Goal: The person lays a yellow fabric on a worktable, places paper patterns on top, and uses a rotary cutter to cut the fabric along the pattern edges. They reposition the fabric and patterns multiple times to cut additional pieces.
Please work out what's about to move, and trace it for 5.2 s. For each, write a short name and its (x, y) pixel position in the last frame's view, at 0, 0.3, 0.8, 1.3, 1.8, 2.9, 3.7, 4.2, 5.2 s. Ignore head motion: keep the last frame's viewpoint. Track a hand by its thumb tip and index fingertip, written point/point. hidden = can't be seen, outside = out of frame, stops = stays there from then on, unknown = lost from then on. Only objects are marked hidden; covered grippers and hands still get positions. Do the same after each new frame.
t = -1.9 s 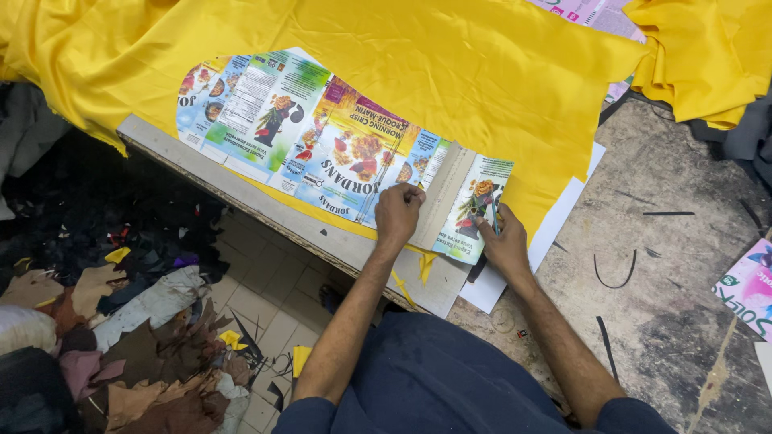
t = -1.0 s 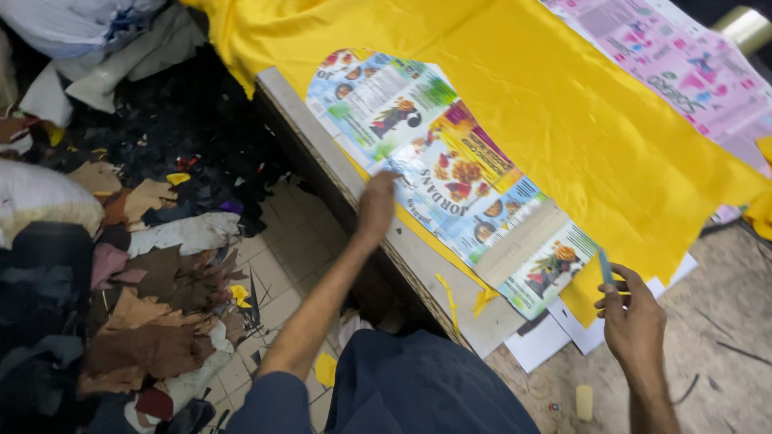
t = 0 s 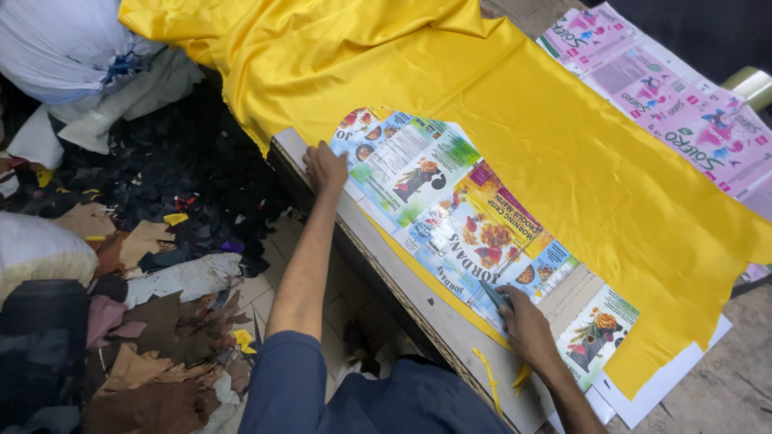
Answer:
cereal-box cardboard pattern: (464, 223) (468, 220) (471, 218) (470, 218) (462, 202) (457, 213) stops
teal utility knife: (496, 298) (494, 298) (498, 299) (501, 297) (416, 214) (425, 256) (452, 281) (484, 315) (483, 319)
left hand: (348, 154)/(328, 143) (340, 139)/(331, 133) (341, 148)/(331, 142) (343, 148)/(332, 143) (345, 153)/(337, 133) (352, 152)/(337, 141) (434, 269)/(447, 254) (430, 266)/(445, 250) (465, 302)/(485, 294)
right hand: (501, 307)/(499, 291) (502, 309)/(500, 293) (503, 309)/(501, 293) (507, 305)/(505, 290) (422, 226)/(416, 208) (435, 267)/(425, 251) (467, 294)/(451, 277) (499, 325)/(485, 309) (503, 336)/(486, 314)

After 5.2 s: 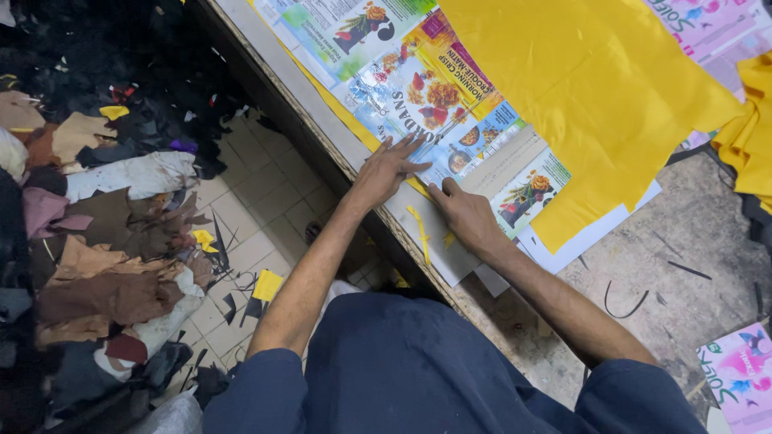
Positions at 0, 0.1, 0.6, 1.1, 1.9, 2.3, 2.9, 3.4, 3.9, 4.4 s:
teal utility knife: (427, 189) (427, 190) (482, 196) (445, 187) (442, 198) (484, 241) (449, 242) (457, 200) (422, 179) (473, 227)
long yellow fabric strip: hidden hidden hidden hidden hidden hidden (356, 128) (375, 148) (373, 152) (336, 152)
left hand: (412, 175)/(432, 166) (411, 176)/(431, 167) (410, 179)/(430, 166) (410, 177)/(429, 154) (402, 175)/(432, 170) (406, 175)/(430, 168) (400, 169)/(400, 165) (394, 177)/(396, 174) (405, 178)/(404, 175) (322, 171)/(319, 177)
right hand: (446, 205)/(431, 184) (447, 210)/(431, 186) (483, 208)/(487, 192) (456, 196)/(454, 187) (451, 215)/(442, 192) (514, 268)/(491, 239) (456, 262)/(453, 246) (464, 220)/(461, 201) (436, 192)/(427, 177) (485, 242)/(482, 225)

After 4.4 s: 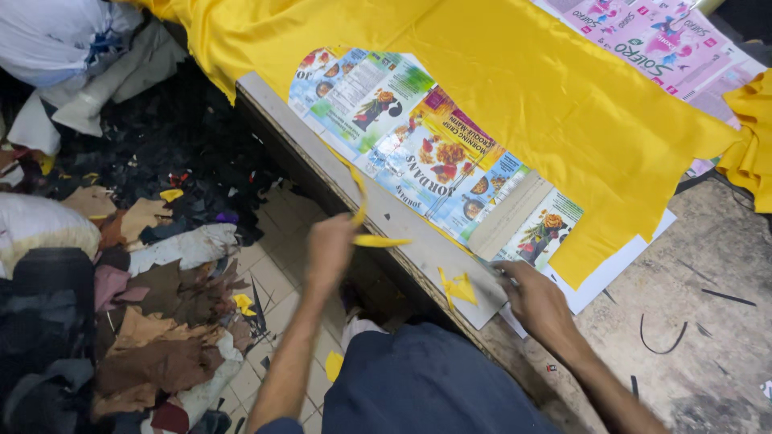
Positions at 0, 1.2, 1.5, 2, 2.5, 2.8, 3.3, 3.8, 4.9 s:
teal utility knife: (492, 269) (567, 307) (568, 309) (570, 303) (567, 298) (572, 307) (553, 266) (466, 192) (435, 68)
left hand: (348, 229)/(346, 234) (303, 101)/(297, 96) (304, 99)/(300, 95) (302, 104)/(295, 98) (300, 104)/(295, 98) (304, 101)/(299, 94) (348, 87)/(343, 62) (396, 72)/(402, 37) (423, 87)/(442, 27)
right hand: (505, 283)/(500, 266) (545, 308)/(567, 319) (546, 308)/(568, 319) (552, 301)/(568, 308) (549, 295)/(561, 301) (553, 304)/(569, 314) (534, 269)/(549, 271) (461, 197)/(467, 197) (441, 81)/(439, 70)

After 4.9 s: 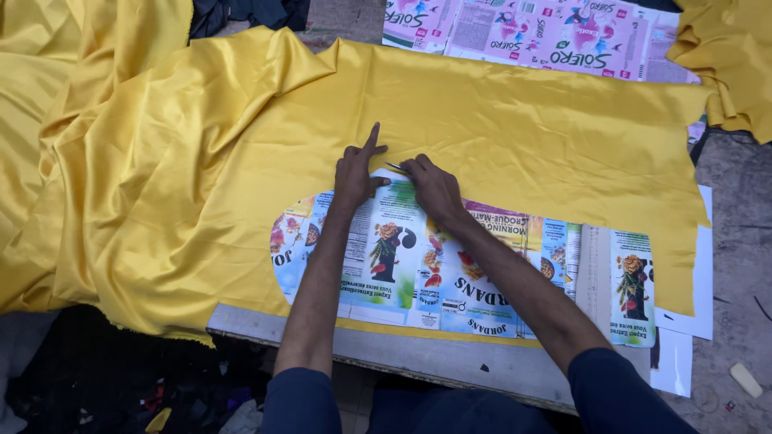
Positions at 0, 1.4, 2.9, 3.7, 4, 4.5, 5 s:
teal utility knife: (399, 169) (512, 212) (566, 221) (612, 225) (624, 328) (462, 347) (392, 208)
left hand: (389, 186)/(376, 124) (376, 179)/(374, 119) (527, 222)/(496, 173) (524, 220)/(500, 172) (481, 220)/(478, 178) (358, 136)/(359, 103) (336, 115)/(331, 83)
right hand: (414, 178)/(404, 168) (535, 229)/(518, 210) (599, 232)/(571, 216) (645, 234)/(615, 215) (623, 333)/(628, 319) (465, 363)/(467, 349) (382, 217)/(402, 207)

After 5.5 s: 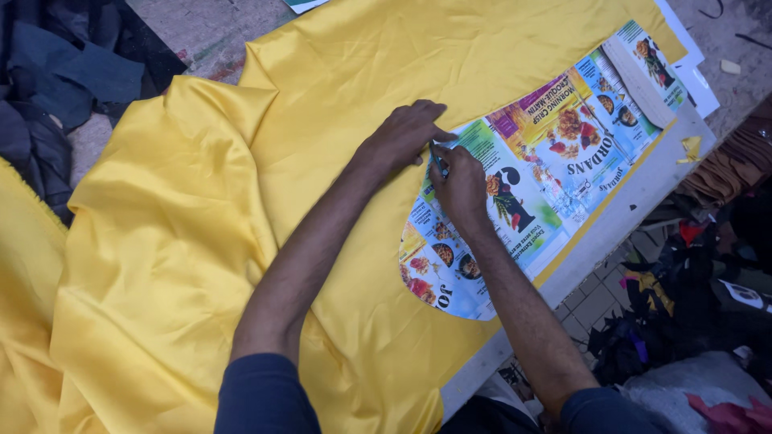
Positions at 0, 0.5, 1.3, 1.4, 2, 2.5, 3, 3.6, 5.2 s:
cereal-box cardboard pattern: (531, 169) (531, 169) (531, 169) (531, 169) (531, 169) (531, 169) (531, 169) (531, 169) (594, 137)
teal utility knife: (437, 158) (433, 181) (411, 292) (413, 295) (424, 295) (496, 313) (527, 356) (567, 255) (757, 32)
large yellow satin fabric: (302, 181) (302, 181) (302, 181) (302, 181) (302, 181) (302, 181) (264, 320) (285, 287) (430, 112)
left hand: (415, 160)/(450, 138) (434, 158)/(448, 145) (439, 151)/(448, 135) (429, 197)/(445, 183) (391, 266)/(415, 254) (377, 255)/(391, 240) (275, 345)/(248, 356) (295, 323)/(251, 327) (338, 304)/(328, 283)
right hand: (433, 165)/(436, 147) (429, 185)/(433, 166) (411, 309)/(410, 285) (413, 307)/(411, 283) (439, 313)/(425, 294) (519, 322)/(496, 310) (541, 364)/(524, 345) (562, 260)/(558, 239) (749, 29)/(732, 16)

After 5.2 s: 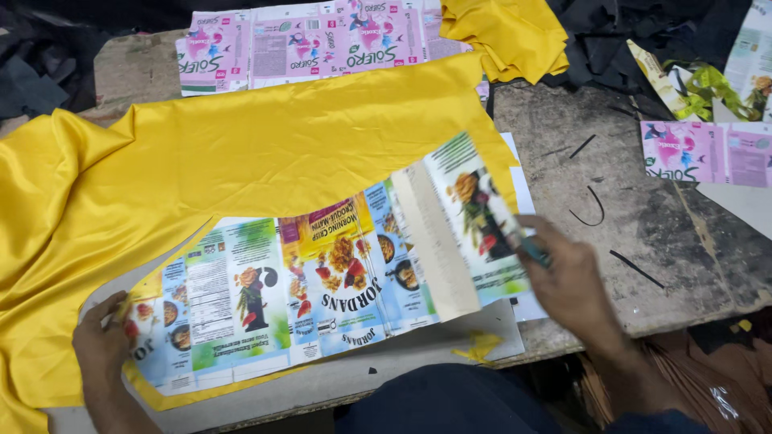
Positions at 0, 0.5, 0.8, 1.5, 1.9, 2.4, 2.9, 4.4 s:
cereal-box cardboard pattern: (326, 275) hidden hidden hidden hidden hidden hidden outside
teal utility knife: (531, 248) (429, 231) (372, 221) (278, 205) (237, 212) (261, 191) (519, 235) (619, 266)
sleeve-shaped yellow fabric piece: (217, 391) (318, 293) (322, 291) (346, 284) (351, 283) (339, 284) (378, 274) outside
left hand: (118, 316)/(123, 295) (150, 303)/(128, 293) (159, 297)/(136, 292) (175, 283)/(162, 283) (172, 287)/(161, 287) (159, 284)/(150, 283) (393, 210)/(382, 204) outside

